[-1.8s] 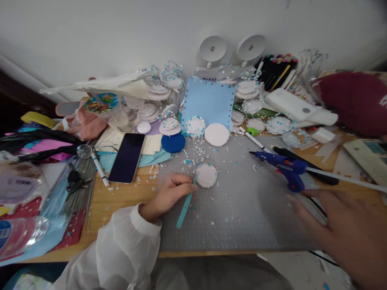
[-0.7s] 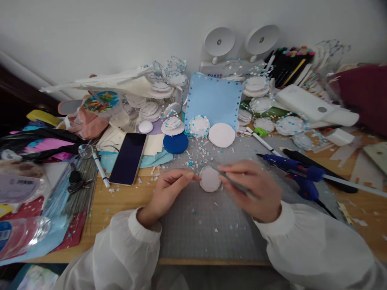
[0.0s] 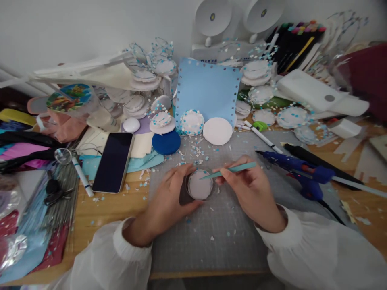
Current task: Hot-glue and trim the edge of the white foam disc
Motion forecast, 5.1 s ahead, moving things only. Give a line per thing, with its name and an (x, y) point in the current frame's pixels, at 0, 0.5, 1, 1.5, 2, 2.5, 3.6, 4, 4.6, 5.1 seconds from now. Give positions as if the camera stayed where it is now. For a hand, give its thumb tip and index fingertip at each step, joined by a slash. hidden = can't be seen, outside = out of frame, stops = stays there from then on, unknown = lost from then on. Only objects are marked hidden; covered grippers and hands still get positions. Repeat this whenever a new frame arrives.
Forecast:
teal tweezers: (230, 171) (235, 198) (235, 200) (236, 203) (240, 209) (237, 215) (235, 228) (253, 220) (249, 158) (249, 161)
white foam disc with wire loops: (200, 184) (206, 194) (206, 197) (206, 197) (207, 197) (206, 197) (207, 199) (207, 197) stops
left hand: (201, 201)/(195, 164) (205, 214)/(196, 172) (208, 222)/(195, 180) (210, 223)/(197, 180) (208, 220)/(196, 179) (209, 221)/(196, 181) (209, 220)/(198, 182) (209, 220)/(197, 181) (208, 215)/(192, 174) (209, 217)/(199, 181)
right hand: (223, 171)/(231, 173) (223, 201)/(235, 203) (222, 204)/(232, 203) (222, 206)/(228, 206) (223, 212)/(227, 208) (222, 216)/(223, 216) (221, 220)/(217, 227) (231, 217)/(235, 216) (256, 154)/(255, 156) (236, 161)/(248, 161)

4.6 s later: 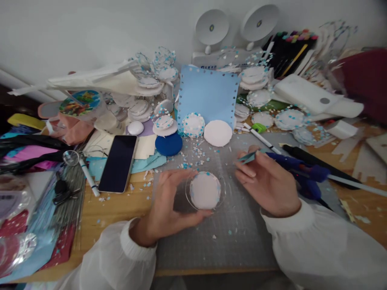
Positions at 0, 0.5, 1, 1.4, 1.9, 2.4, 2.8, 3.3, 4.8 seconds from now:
teal tweezers: (248, 157) (248, 160) (244, 157) (232, 158) (228, 158) (229, 157) (228, 157) (233, 159) (245, 162)
left hand: (210, 213)/(194, 173) (211, 215)/(201, 179) (211, 215)/(200, 178) (208, 208)/(203, 175) (214, 228)/(204, 172) (177, 181)/(189, 173) (176, 181)/(188, 175) (179, 179)/(187, 175) (182, 175)/(183, 177)
right hand: (254, 153)/(253, 155) (236, 160)/(247, 160) (234, 158)/(243, 158) (224, 158)/(225, 158) (220, 159)/(220, 157) (222, 157)/(224, 156) (222, 157)/(223, 157) (225, 158)/(234, 161) (232, 161)/(241, 163)

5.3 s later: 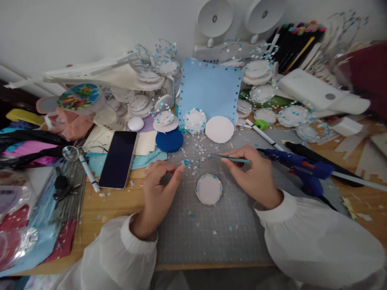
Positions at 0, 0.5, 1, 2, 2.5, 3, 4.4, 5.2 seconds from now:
teal tweezers: (231, 159) (234, 158) (230, 165) (232, 172) (233, 174) (234, 174) (273, 234) (200, 224)
left hand: (182, 168)/(180, 174) (180, 169)/(181, 173) (193, 181)/(194, 172) (186, 175)/(189, 175) (191, 178)/(194, 179) (195, 181)/(196, 182) (187, 187)/(193, 213) (199, 196)/(188, 222)
right hand: (224, 159)/(226, 159) (227, 156)/(233, 158) (226, 163)/(238, 166) (224, 173)/(236, 174) (226, 174)/(237, 175) (226, 177)/(238, 176) (253, 229)/(248, 242) (238, 226)/(229, 232)

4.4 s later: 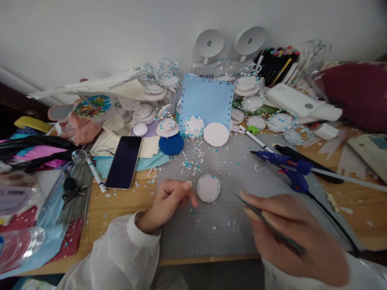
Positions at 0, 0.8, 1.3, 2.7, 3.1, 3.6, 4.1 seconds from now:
blue hot glue gun: (288, 166) (288, 166) hidden (252, 174) stops
teal tweezers: (261, 215) (201, 215) (192, 208) (197, 222) stops
left hand: (189, 182)/(194, 207) (200, 190)/(190, 215) (194, 183)/(196, 205) (207, 204)/(196, 226) stops
right hand: (246, 213)/(241, 223) (234, 216)/(227, 221) unknown

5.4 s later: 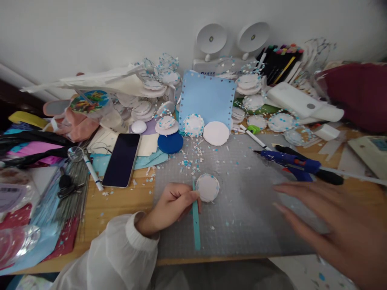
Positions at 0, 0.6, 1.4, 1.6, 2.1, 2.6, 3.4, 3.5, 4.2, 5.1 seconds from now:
teal tweezers: (195, 215) (201, 216) (245, 169) (239, 171) (232, 179) (230, 181) (232, 182) (234, 180) (237, 184) (237, 186)
white foam disc with wire loops: (207, 188) (207, 188) (207, 187) (207, 184) (207, 190) (208, 192) (208, 192) (208, 192) (209, 194) (210, 195)
left hand: (200, 190)/(197, 215) (199, 188)/(181, 215) (208, 206)/(202, 164) (207, 201)/(200, 164) (210, 213)/(203, 172) (212, 216)/(203, 175) (214, 218)/(203, 180) (214, 219)/(202, 180) (213, 223)/(202, 180) (214, 226)/(203, 182)
right hand: (283, 214)/(278, 195) (204, 215)/(201, 214) (233, 173)/(234, 169) (229, 176)/(234, 170) (225, 183)/(230, 176) (224, 185)/(229, 179) (224, 188)/(230, 180) (227, 186)/(233, 179) (229, 191)/(234, 185) (228, 193)/(233, 186)

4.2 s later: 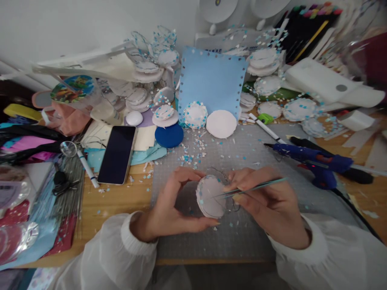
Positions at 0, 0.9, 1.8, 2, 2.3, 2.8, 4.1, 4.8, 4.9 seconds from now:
teal tweezers: (246, 188) (246, 191) (246, 190) (249, 187) (261, 153) (243, 163) (273, 145) (264, 149) (263, 149)
white foam disc with wire loops: (211, 197) (213, 198) (212, 199) (210, 198) (207, 182) (208, 188) stops
left hand: (215, 229)/(203, 181) (216, 232)/(204, 183) (214, 231)/(204, 183) (213, 227)/(204, 182) (206, 209)/(194, 170) (209, 212)/(199, 167) (215, 214)/(212, 170) (176, 162)/(170, 159) (175, 161)/(169, 158)
right hand: (235, 196)/(242, 190) (234, 197)/(241, 192) (234, 196)/(240, 191) (236, 194)/(244, 186) (272, 149)/(272, 148) (247, 160)/(246, 157) (267, 143)/(273, 143) (260, 146)/(267, 148) (259, 146)/(266, 148)

